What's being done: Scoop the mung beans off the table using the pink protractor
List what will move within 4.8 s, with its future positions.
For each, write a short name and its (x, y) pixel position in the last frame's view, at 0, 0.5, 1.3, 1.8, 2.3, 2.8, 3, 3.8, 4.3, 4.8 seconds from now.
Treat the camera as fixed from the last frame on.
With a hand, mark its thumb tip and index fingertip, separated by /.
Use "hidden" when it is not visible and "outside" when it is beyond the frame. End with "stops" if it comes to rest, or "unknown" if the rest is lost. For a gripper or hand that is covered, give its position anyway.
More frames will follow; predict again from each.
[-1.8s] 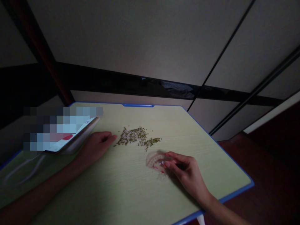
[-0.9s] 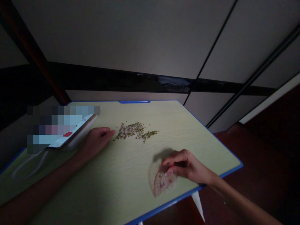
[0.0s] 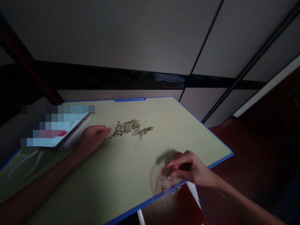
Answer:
pink protractor: (165, 182) (172, 171) (165, 123) (152, 116) (151, 118) (152, 120) (153, 121) (154, 129) (151, 138) (154, 137)
small bunch of mung beans: (147, 129) (147, 129) (147, 129) (147, 129) (147, 129) (147, 129) (147, 129) (150, 136) (150, 145) (151, 146)
right hand: (169, 177)/(164, 172) (177, 168)/(172, 163) (166, 121)/(165, 119) (156, 114)/(156, 112) (154, 116)/(152, 114) (156, 118)/(154, 117) (156, 119)/(154, 117) (155, 128)/(155, 125) (153, 138)/(157, 133) (155, 135)/(158, 132)

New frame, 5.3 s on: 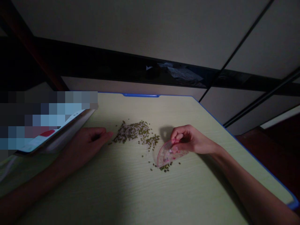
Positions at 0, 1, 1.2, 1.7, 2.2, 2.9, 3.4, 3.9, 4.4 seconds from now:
pink protractor: (169, 154) (155, 147) (158, 146) (149, 157) (140, 178) (187, 158) (172, 169) (157, 183) (133, 203)
small bunch of mung beans: (165, 167) (165, 168) (165, 168) (164, 168) (163, 183) (164, 177) (163, 177) (151, 189) (124, 208)
right hand: (171, 151)/(174, 146) (159, 147)/(162, 143) (162, 147)/(165, 143) (153, 155)/(157, 150) (148, 170)/(150, 165) (195, 157)/(197, 159) (181, 169)/(184, 172) (167, 181)/(174, 191) (144, 199)/(151, 218)

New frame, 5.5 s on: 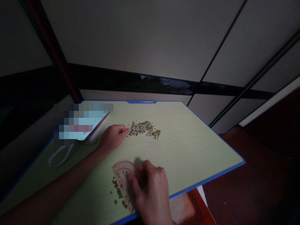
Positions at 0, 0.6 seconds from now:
pink protractor: (125, 180) (168, 121)
right hand: (135, 176)/(136, 180) (171, 117)/(171, 116)

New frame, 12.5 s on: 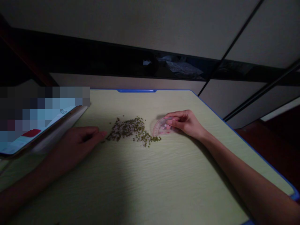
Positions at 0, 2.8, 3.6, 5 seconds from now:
pink protractor: (162, 127) (162, 129) (162, 131) (159, 133)
right hand: (166, 124)/(162, 120) (164, 125)/(160, 123) (165, 126)/(160, 124) (162, 128)/(158, 126)

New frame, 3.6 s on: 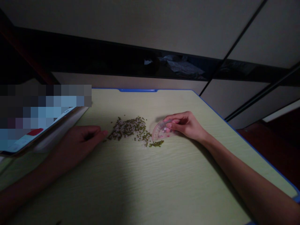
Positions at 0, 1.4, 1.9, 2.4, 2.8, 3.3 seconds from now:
pink protractor: (163, 131) (160, 132) (159, 135) (158, 139) (158, 135) (158, 131)
small bunch of mung beans: (157, 144) (156, 144) (157, 146) (158, 149) stops
right hand: (166, 126)/(161, 124) (164, 128)/(159, 126) (163, 130)/(158, 127) (161, 135)/(156, 131) (162, 131)/(156, 127) (160, 127)/(155, 126)

